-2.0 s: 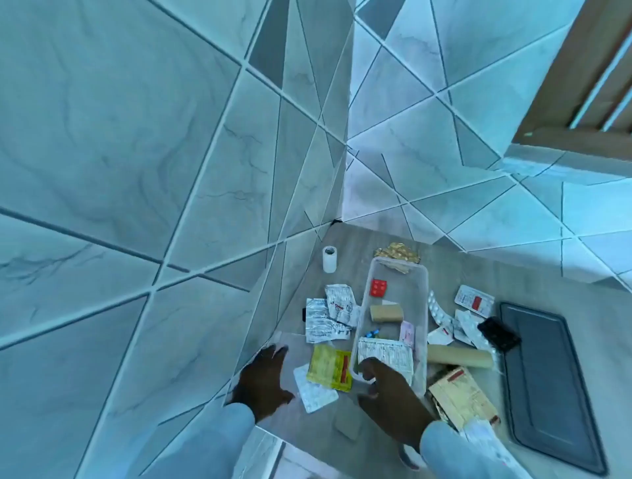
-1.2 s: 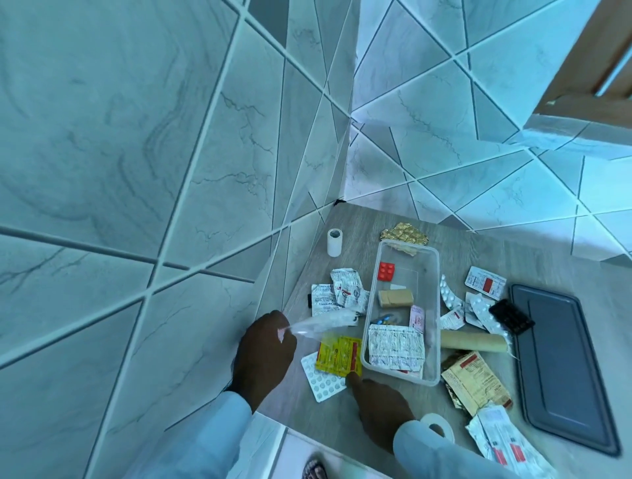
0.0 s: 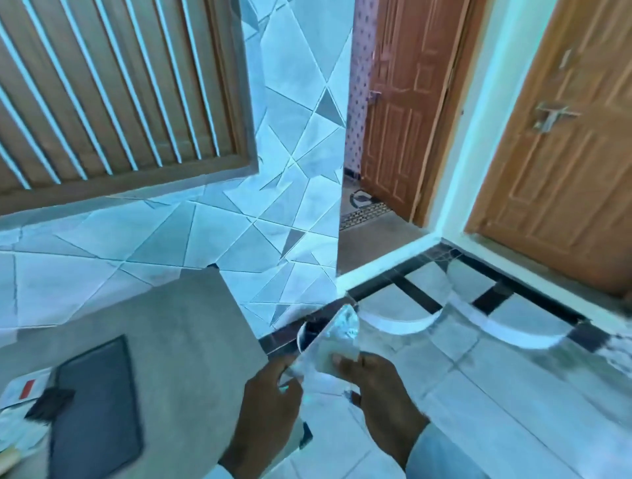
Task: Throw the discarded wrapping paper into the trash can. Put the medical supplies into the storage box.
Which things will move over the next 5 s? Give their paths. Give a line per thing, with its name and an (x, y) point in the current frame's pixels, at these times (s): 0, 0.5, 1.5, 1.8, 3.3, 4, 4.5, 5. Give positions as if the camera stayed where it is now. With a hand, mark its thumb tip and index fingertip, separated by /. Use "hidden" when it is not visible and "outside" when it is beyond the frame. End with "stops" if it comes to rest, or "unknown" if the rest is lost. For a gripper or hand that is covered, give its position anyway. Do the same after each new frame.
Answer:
clear plastic wrapper: (328, 338) (367, 294) (307, 330) (304, 342) hidden hidden hidden hidden
small beige paper scrap: (338, 358) (380, 291) (333, 322) (324, 337) hidden hidden hidden hidden
left hand: (299, 380)/(307, 365) (376, 301)/(369, 302) (322, 327)/(325, 327) (319, 335)/(320, 334) outside/(61, 455) unknown
right hand: (332, 362)/(324, 360) (376, 301)/(384, 298) (342, 325)/(339, 325) (337, 347)/(335, 344) (169, 278)/(139, 246) outside outside outside

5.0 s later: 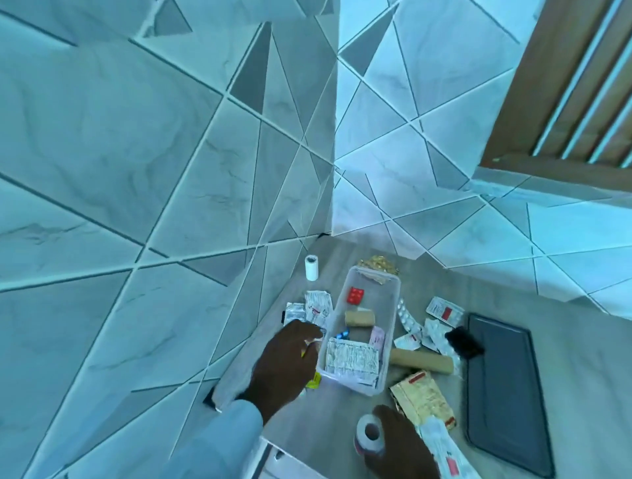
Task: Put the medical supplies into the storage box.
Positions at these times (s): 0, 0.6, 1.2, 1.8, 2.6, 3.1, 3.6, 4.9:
red and blue medical tape spool: (370, 435) (384, 288) (363, 289) (381, 295) stops
white gauze roll: (312, 268) (312, 264) (316, 268) (380, 283) (365, 293) stops
long tan bandage roll: (423, 360) (423, 360) (423, 360) (423, 360) (407, 359) (425, 334) (379, 321) (364, 303)
short tan bandage roll: (359, 318) (359, 318) (359, 318) (359, 318) (359, 318) (368, 323) (363, 306) (354, 288)
left hand: (310, 346)/(323, 337) (312, 267)/(316, 262) (321, 261)/(319, 251) (386, 271)/(380, 272) (361, 271)/(363, 273) (343, 330)/(349, 319) (355, 300)/(357, 293) (351, 281)/(351, 276)
right hand: (359, 451)/(373, 415) (376, 286)/(392, 274) (356, 280)/(373, 277) (378, 286)/(385, 270) (426, 365)/(415, 350) (435, 349)/(437, 341) (374, 314)/(389, 309) (387, 326)/(384, 313)

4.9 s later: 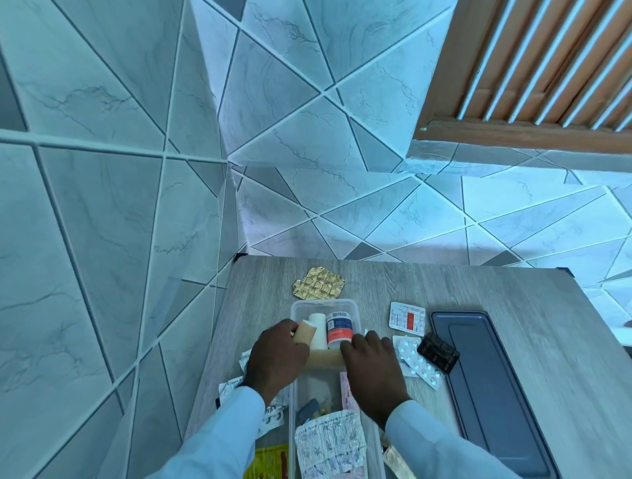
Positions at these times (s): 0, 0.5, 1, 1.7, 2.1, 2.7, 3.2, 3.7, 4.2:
long tan bandage roll: (328, 359) (346, 379) (351, 380) (357, 391) stops
short tan bandage roll: (305, 334) (315, 345) (322, 370) (327, 370) (318, 365) stops
beige paper packets: (397, 464) (397, 464) (397, 464) (433, 474) (436, 477) (444, 436) (335, 453) (350, 444) hidden
yellow sachet: (268, 462) (268, 462) (268, 462) (268, 462) (268, 462) (270, 471) (249, 476) (282, 378) (339, 414)
white round-pill blister pack: hidden hidden hidden outside outside outside outside (308, 435) (352, 459)
left hand: (305, 341)/(301, 327) (319, 352)/(312, 341) (318, 350)/(312, 335) (324, 373)/(325, 357) (276, 402)/(281, 388) outside/(234, 467) outside (283, 411)/(280, 386) (323, 434)/(321, 392)
right hand: (364, 382)/(356, 366) (353, 436)/(355, 413) (370, 418)/(360, 411) outside/(423, 413) (398, 456)/(423, 401) (442, 403)/(439, 397) (350, 427)/(354, 398) outside/(446, 473) outside

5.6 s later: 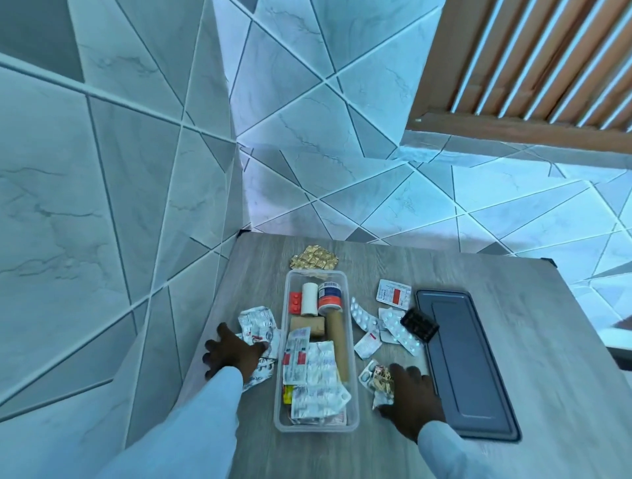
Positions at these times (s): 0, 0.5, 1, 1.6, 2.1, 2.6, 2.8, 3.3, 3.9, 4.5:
bunch of silver foil strips: (258, 342) (253, 340) (263, 312) (314, 312) (318, 315) stops
small silver pill strip: (381, 399) (386, 372) (364, 329) (311, 339) hidden hidden hidden (306, 324) stops
yellow-pill blister strip: hidden (402, 412) (406, 416) (406, 416) (406, 416) (394, 406) (388, 405) (403, 374) (303, 374) (303, 374)
small dark pill strip: (231, 360) (231, 360) (231, 360) (231, 360) (231, 360) (231, 360) (231, 360) (241, 354) (252, 347) (244, 335)
black blister pack: (420, 324) (420, 324) (420, 324) (420, 324) (420, 324) (420, 324) (420, 324) (420, 324) (420, 324) (407, 321)
small gold printed strip: (381, 379) (366, 375) stops
left hand: (268, 344)/(222, 327) (255, 343)/(250, 329) (260, 319)/(255, 296) (297, 361)/(296, 335) (318, 361)/(316, 322) (310, 401)/(322, 328) (314, 396)/(316, 326) (295, 360)/(284, 322) (250, 360)/(245, 344) (240, 331)/(238, 315)
right hand: (376, 406)/(391, 368) (386, 386)/(387, 376) (361, 330)/(365, 324) (328, 361)/(322, 330) (380, 362)/(378, 340) (393, 418)/(399, 394) (387, 411)/(399, 404) (391, 380)/(401, 375) (374, 362)/(386, 348) (390, 344)/(406, 305)

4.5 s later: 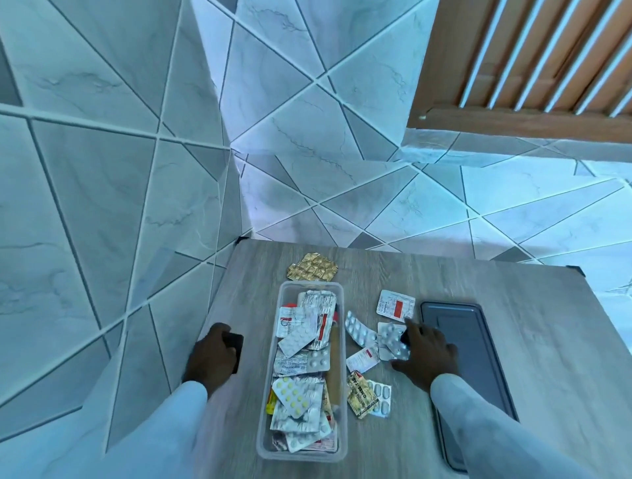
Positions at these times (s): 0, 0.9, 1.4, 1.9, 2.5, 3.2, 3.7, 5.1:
small dark pill strip: (234, 351) (289, 313) (289, 298) (289, 298) (289, 298) (289, 298) (289, 298) hidden
black blister pack: (408, 337) (335, 325) (296, 318) (317, 299) stops
bunch of white blister strips: (392, 342) (363, 302) (290, 312) stops
large gold foil pill pack: (312, 268) (312, 268) (312, 268) (312, 268) (318, 268) (314, 263) (305, 328) (306, 351)
white pill pack with red stripe: (396, 305) (396, 305) (396, 305) (396, 305) (387, 301) (363, 331) (405, 335) (304, 393)
silver round-pill blister strip: (360, 331) (360, 331) (360, 331) (360, 331) (360, 331) (353, 338) (384, 308) (325, 405)
left hand: (228, 347)/(228, 329) (290, 312)/(292, 295) (261, 302)/(275, 288) (275, 307)/(283, 303) (314, 277)/(294, 256) (299, 271)/(290, 257) (287, 326)/(286, 315) (315, 410)/(298, 363)
right hand: (388, 363)/(407, 320) (392, 327)/(385, 306) (312, 329)/(312, 303) (344, 308)/(339, 282) (396, 310)/(395, 284) (363, 341)/(372, 315) (397, 330)/(401, 326) (368, 430)/(382, 401)

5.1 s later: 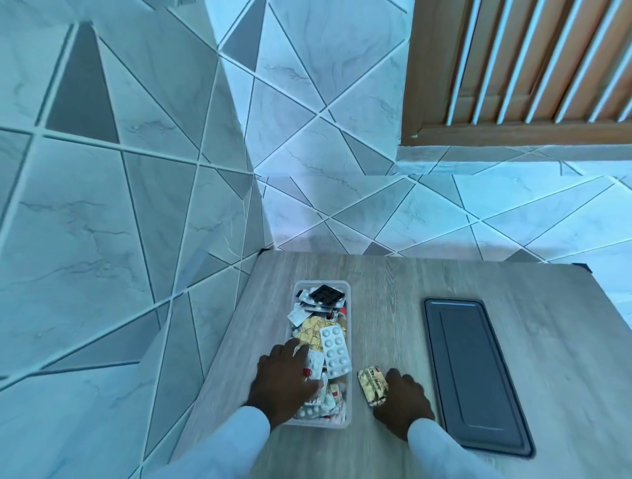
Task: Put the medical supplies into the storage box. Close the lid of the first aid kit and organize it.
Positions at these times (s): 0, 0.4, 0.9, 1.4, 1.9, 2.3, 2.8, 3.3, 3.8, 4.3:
white pill pack with red stripe: (313, 369) (310, 371) hidden hidden hidden (300, 381) (300, 381) (300, 381) hidden hidden
oval-tablet blister pack: hidden (393, 395) (395, 416) (399, 423) (387, 369) (319, 357) stops
small gold printed strip: (372, 385) (372, 385) (372, 385) (372, 385) (372, 385) (372, 385) (376, 403) (336, 358) (301, 378) (294, 372)
left hand: (321, 380)/(308, 343) (315, 393)/(312, 341) (333, 395)/(343, 344) (336, 408)/(344, 364) (322, 380)/(329, 349) (306, 384)/(301, 341) (296, 364)/(297, 340) (287, 367)/(290, 343) (296, 346)/(300, 332) (452, 370)/(433, 359)
right hand: (372, 407)/(386, 384) (378, 410)/(396, 393) (377, 434)/(406, 407) (390, 425)/(401, 414) (383, 367)/(396, 349) (330, 357)/(337, 345) (366, 426)/(375, 387) (335, 354)/(334, 349) (387, 368)/(396, 364) (508, 398)/(522, 397)

